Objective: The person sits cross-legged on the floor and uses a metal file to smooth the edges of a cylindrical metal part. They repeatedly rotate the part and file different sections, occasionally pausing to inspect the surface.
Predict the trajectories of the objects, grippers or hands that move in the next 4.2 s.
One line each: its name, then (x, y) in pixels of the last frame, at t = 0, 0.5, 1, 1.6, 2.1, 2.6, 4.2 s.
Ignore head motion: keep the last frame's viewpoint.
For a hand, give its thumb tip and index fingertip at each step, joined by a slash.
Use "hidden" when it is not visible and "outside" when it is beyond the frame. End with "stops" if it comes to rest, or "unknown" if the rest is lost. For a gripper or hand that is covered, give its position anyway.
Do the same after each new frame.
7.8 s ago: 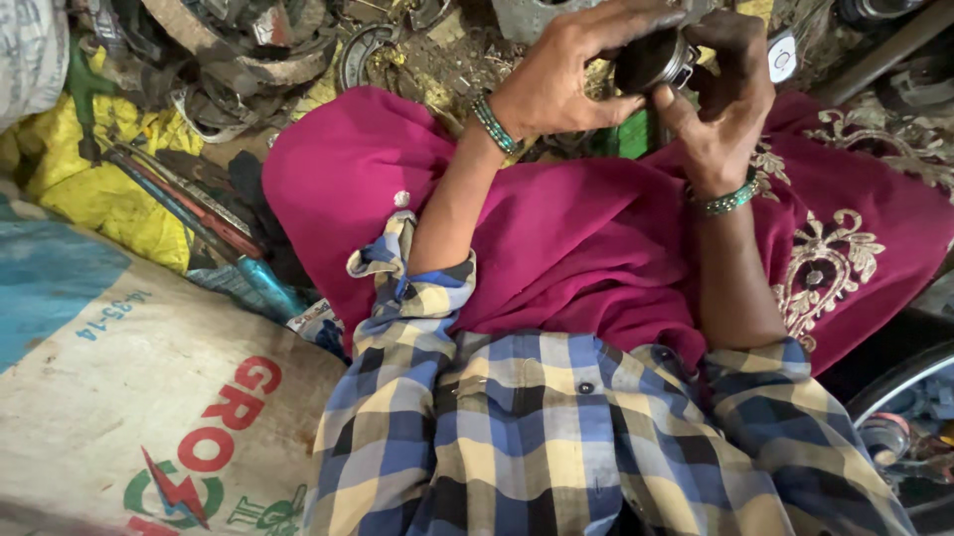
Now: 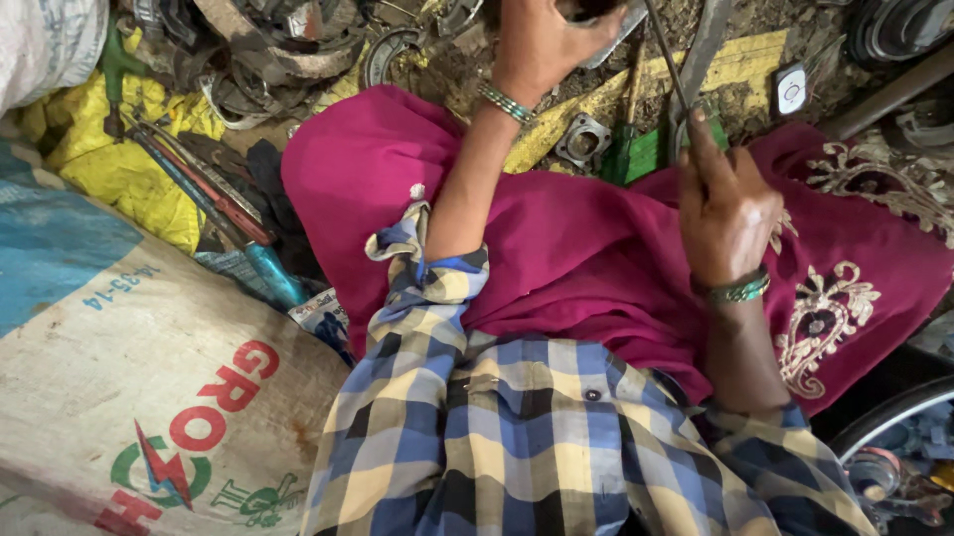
grooved metal piston: hidden hidden (618, 6) (658, 119) (663, 118) (675, 112) (682, 50)
thin metal file: (669, 63) (657, 76) (720, 51) (708, 51) stops
right hand: (691, 153)/(702, 118) (686, 164)/(697, 126) (713, 105)/(730, 68) (685, 115)/(697, 109) (712, 106)/(713, 99) (719, 103)/(717, 97) (719, 94)/(714, 98)

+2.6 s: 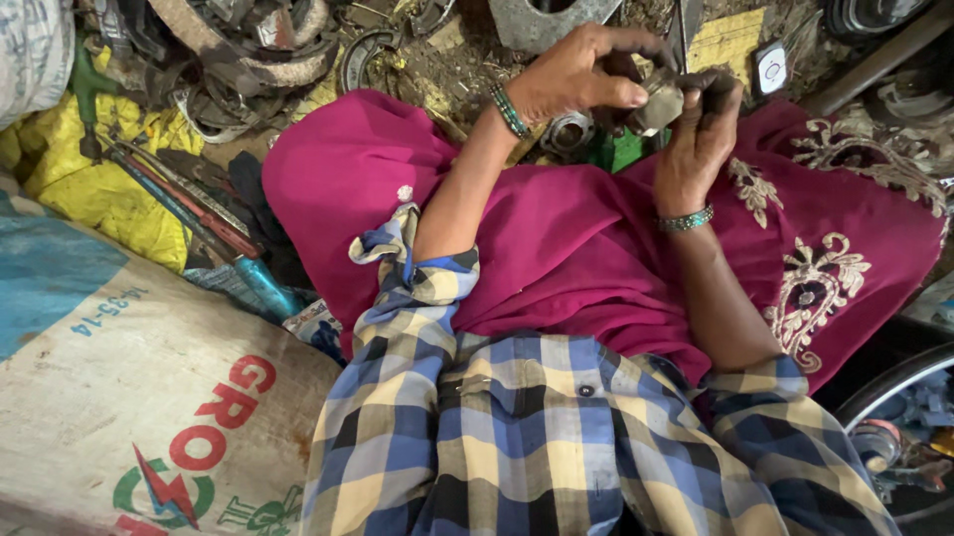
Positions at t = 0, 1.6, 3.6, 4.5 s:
grooved metal piston: (654, 100) (659, 36) hidden hidden
grooved metal piston: hidden hidden outside (663, 48)
left hand: (640, 100)/(670, 61) (628, 24)/(651, 15) outside (645, 93)/(659, 15)
right hand: (698, 87)/(696, 81) (699, 77)/(694, 82) outside (700, 63)/(686, 40)

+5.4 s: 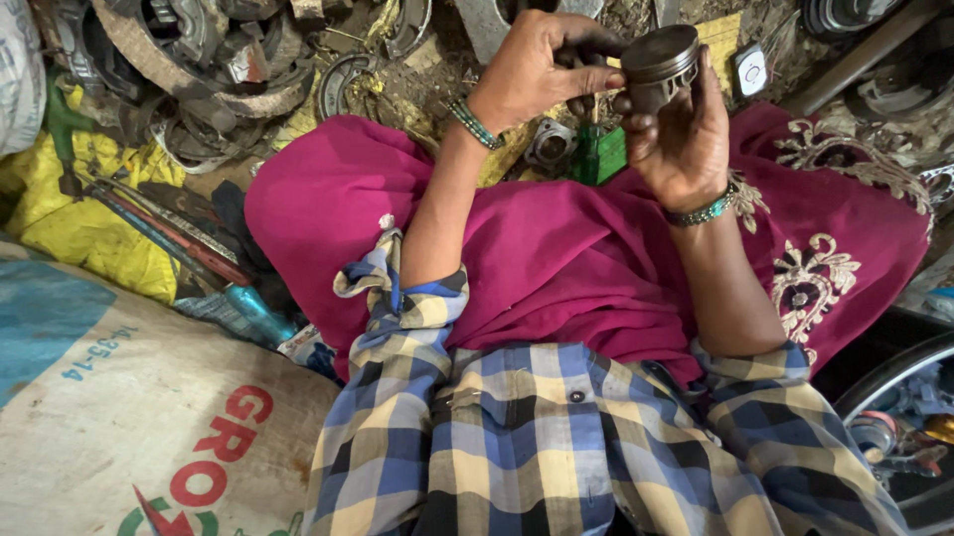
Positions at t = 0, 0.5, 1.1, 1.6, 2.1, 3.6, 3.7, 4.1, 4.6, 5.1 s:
grooved metal piston: (660, 67) (609, 56) (726, 88) hidden hidden hidden hidden hidden hidden hidden
grooved metal piston: hidden hidden hidden hidden hidden hidden hidden (707, 66) (655, 77) (645, 95)
left hand: (621, 85)/(624, 51) outside outside (449, 15)/outside (472, 16)/outside outside outside (627, 61)/(632, 9) (641, 87)/(632, 53) (638, 92)/(631, 67)
right hand: (714, 53)/(641, 65) (576, 81)/(628, 25) (771, 89)/(749, 74) outside outside unknown

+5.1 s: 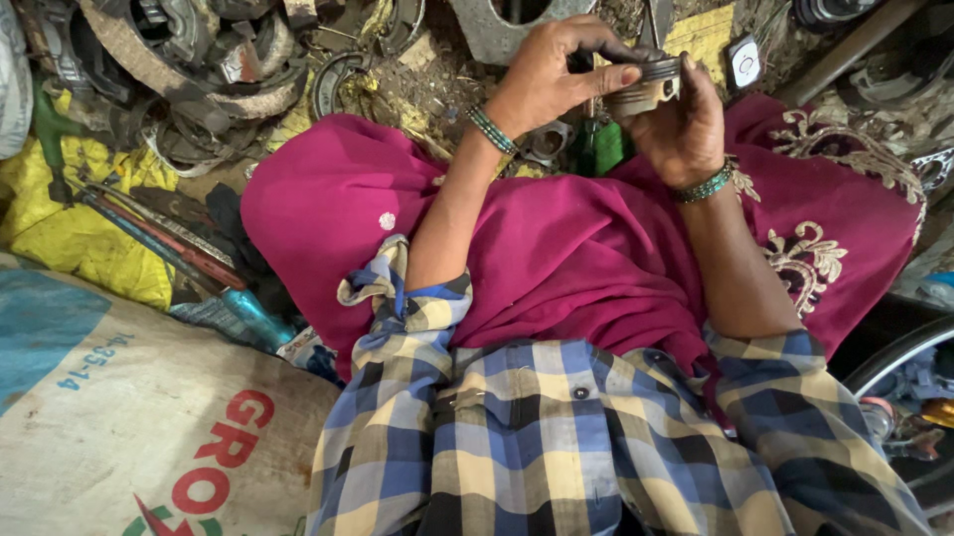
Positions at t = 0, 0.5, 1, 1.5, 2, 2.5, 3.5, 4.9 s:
grooved metal piston: (642, 85) (647, 101) (627, 61) (624, 71) (629, 72) (638, 77) (651, 73) (786, 30)
left hand: (635, 82)/(627, 56) (634, 123)/(656, 58) (630, 94)/(630, 29) (627, 69)/(615, 35) (624, 98)/(632, 23) (624, 115)/(637, 22) (601, 46)/(585, 30) (570, 28)/(564, 9)
right hand: (696, 58)/(642, 55) (685, 64)/(628, 76) (701, 70)/(645, 27) (626, 103)/(636, 47) (642, 91)/(647, 38) (690, 57)/(650, 54) (671, 81)/(671, 28) (857, 8)/outside

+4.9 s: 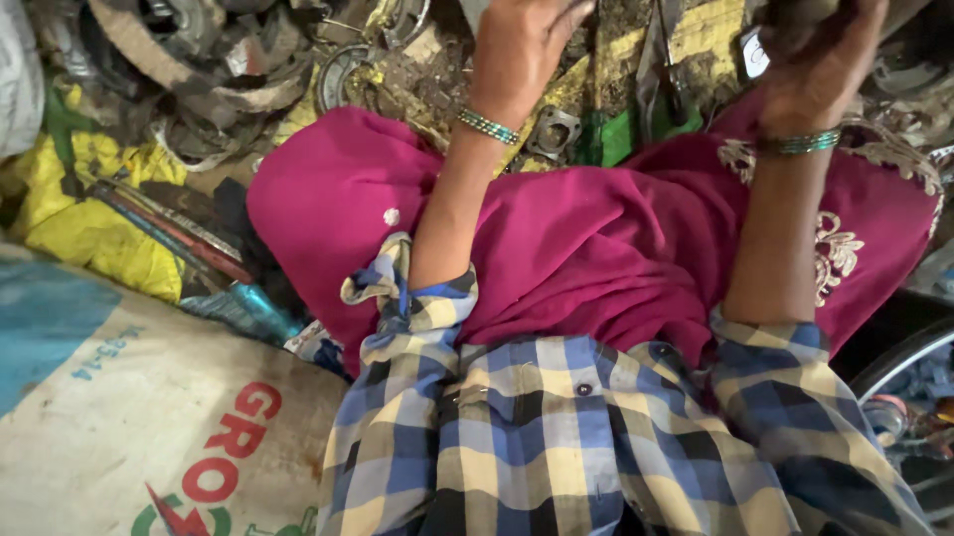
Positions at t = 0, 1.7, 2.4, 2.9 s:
dark-topped metal piston: hidden hidden (667, 129) (736, 180)
left hand: (578, 17)/outside outside (648, 184)/(650, 134) (721, 248)/(733, 201)
right hand: outside (559, 63)/(616, 0) (722, 101)/(662, 90) (788, 137)/(710, 130)

